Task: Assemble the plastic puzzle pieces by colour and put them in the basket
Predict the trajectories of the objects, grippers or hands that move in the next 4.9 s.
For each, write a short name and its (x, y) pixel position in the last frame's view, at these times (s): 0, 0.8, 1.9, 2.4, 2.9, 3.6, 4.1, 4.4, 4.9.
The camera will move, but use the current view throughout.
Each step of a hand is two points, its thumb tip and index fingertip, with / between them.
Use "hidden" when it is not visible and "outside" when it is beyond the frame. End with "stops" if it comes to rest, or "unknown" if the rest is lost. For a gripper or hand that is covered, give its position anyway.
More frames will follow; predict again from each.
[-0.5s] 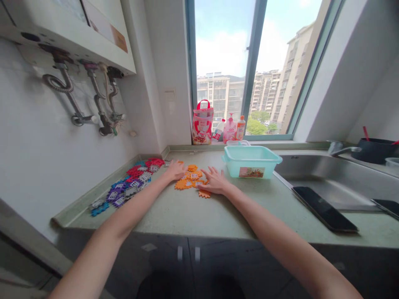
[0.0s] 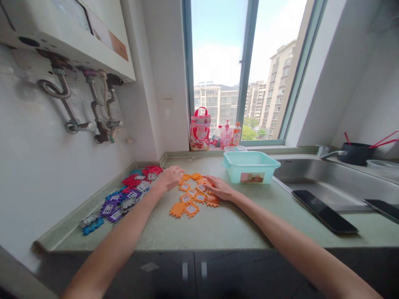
stack of orange puzzle pieces: hidden (175, 180) (183, 186) (181, 187) (177, 182) (185, 186) (185, 192) (183, 194) (182, 192)
stack of orange puzzle pieces: hidden (215, 184) (207, 187) (208, 187) (207, 190) (202, 190) (208, 184) (215, 179) (216, 182)
left hand: (182, 176)/(184, 175) (173, 187)/(177, 179) (183, 193)/(187, 184) (181, 192)/(182, 187) (178, 189)/(177, 183) (187, 192)/(187, 187) (182, 199)/(187, 192) (179, 201)/(188, 194) (180, 200)/(182, 193)
right hand: (204, 187)/(202, 178) (210, 187)/(208, 185) (204, 192)/(201, 188) (204, 193)/(202, 186) (204, 197)/(201, 191) (199, 196)/(196, 190) (206, 190)/(203, 183) (216, 184)/(215, 178) (218, 185)/(216, 180)

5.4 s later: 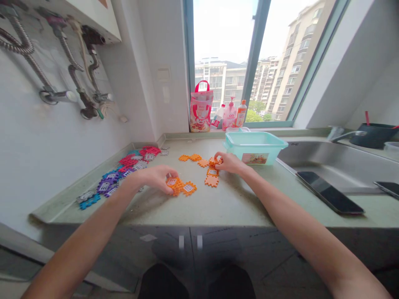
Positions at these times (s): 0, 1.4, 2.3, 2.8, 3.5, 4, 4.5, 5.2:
stack of orange puzzle pieces: (173, 184) (209, 181) (181, 168) (181, 162) (182, 156) (193, 151) (184, 155) (191, 159)
stack of orange puzzle pieces: (216, 162) (216, 162) (213, 171) (203, 182) (216, 160) (216, 162) (203, 156) (204, 158)
left hand: (171, 193)/(175, 182) (210, 190)/(214, 178) (186, 174)/(184, 165) (183, 167)/(183, 158) (185, 162)/(182, 158) (198, 155)/(190, 156) (190, 160)/(182, 160) (194, 164)/(189, 157)
right hand: (216, 166)/(215, 161) (216, 166)/(215, 161) (217, 175)/(211, 168) (208, 188)/(201, 178) (214, 166)/(214, 159) (213, 169)/(214, 160) (200, 160)/(203, 154) (203, 164)/(203, 155)

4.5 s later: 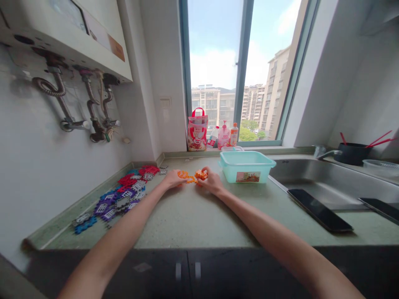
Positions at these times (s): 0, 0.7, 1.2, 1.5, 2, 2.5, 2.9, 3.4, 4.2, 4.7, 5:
stack of orange puzzle pieces: (183, 174) (190, 178) (189, 177) (189, 177) (195, 183) (196, 182) (197, 183) (202, 168) hidden hidden hidden
stack of orange puzzle pieces: (201, 175) (202, 177) (229, 146) (239, 160) hidden hidden hidden hidden hidden hidden hidden
left hand: (188, 179)/(181, 179) (192, 183)/(187, 176) (192, 183)/(187, 175) (192, 183)/(187, 175) (197, 189)/(195, 180) (200, 188)/(198, 172) (202, 188)/(201, 170) (202, 186)/(194, 160) (204, 208)/(201, 197) (202, 202)/(196, 195) (200, 199)/(194, 193)
right hand: (198, 179)/(201, 173) (201, 183)/(201, 174) (227, 152)/(231, 148) (235, 158)/(241, 158) (192, 174)/(196, 163) (190, 184)/(188, 175) (192, 180)/(191, 178) (203, 164)/(203, 162) (237, 152)/(242, 147) (303, 203)/(320, 191) (304, 205)/(320, 192)

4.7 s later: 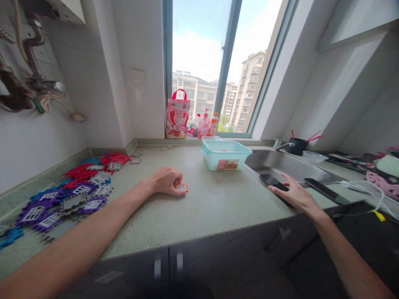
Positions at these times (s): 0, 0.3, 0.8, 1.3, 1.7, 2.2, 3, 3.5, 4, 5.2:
orange puzzle piece with white window: (182, 189) (180, 184) (178, 182) (178, 181) (178, 181) (178, 180) (215, 139) hidden hidden hidden
left hand: (184, 192)/(177, 186) (182, 189)/(174, 184) (176, 188)/(172, 181) (175, 186)/(171, 181) (175, 186)/(171, 181) (175, 186)/(172, 178) (176, 177)/(175, 158) (120, 198)/(123, 190) outside (65, 231)/(76, 211)
right hand: (270, 185)/(281, 174) (271, 186)/(281, 175) (271, 186)/(285, 173) (272, 186)/(285, 174) (273, 187)/(285, 174) (301, 179)/(300, 173) (216, 143)/(216, 137) (219, 147)/(219, 137) (180, 178)/(171, 173) (154, 189)/(147, 174)

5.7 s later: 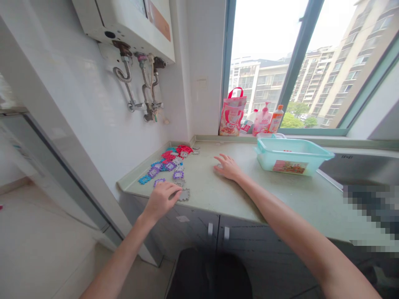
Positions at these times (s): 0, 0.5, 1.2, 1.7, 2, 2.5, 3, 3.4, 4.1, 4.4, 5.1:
grey puzzle frame piece: (183, 194) (204, 179) (212, 176) stops
left hand: (180, 192)/(182, 191) (174, 180)/(184, 174) (173, 176)/(173, 168) (166, 175)/(173, 170) (171, 172)/(171, 169) (194, 167)/(195, 164) (187, 157)/(187, 159) (186, 156)/(194, 153) (182, 157)/(188, 155) (183, 158)/(187, 155) (217, 173)/(215, 157)
right hand: (215, 167)/(213, 158) (202, 185)/(197, 176) (183, 185)/(175, 179) (181, 186)/(172, 182) (192, 178)/(195, 179) (209, 165)/(209, 165) (208, 167)/(207, 165) (204, 168)/(203, 164) (197, 166)/(196, 165) (197, 151)/(198, 147) (209, 163)/(206, 158)

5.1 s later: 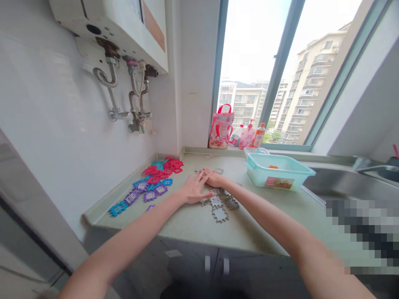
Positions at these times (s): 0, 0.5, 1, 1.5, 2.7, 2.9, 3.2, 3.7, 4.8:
grey puzzle piece with window: hidden (217, 190) (217, 190) (207, 188) (217, 187) (217, 188) (216, 185) (219, 178) (221, 182)
grey puzzle piece: hidden hidden (245, 187) (243, 185) (244, 185) (241, 186) (233, 185) (233, 182) (235, 177)
left hand: (213, 193)/(208, 173) (218, 185)/(218, 172) (184, 200)/(188, 189) (200, 191)/(198, 185) (214, 191)/(211, 185) (214, 192)/(211, 185) (212, 189)/(210, 183) (218, 179)/(213, 176) (219, 186)/(216, 180)
right hand: (201, 179)/(198, 173) (238, 182)/(232, 180) (249, 192)/(238, 184) (247, 189)/(238, 178) (241, 180)/(236, 175) (239, 182)/(235, 176) (234, 181)/(236, 176) (234, 186)/(231, 179) (239, 182)/(234, 177)

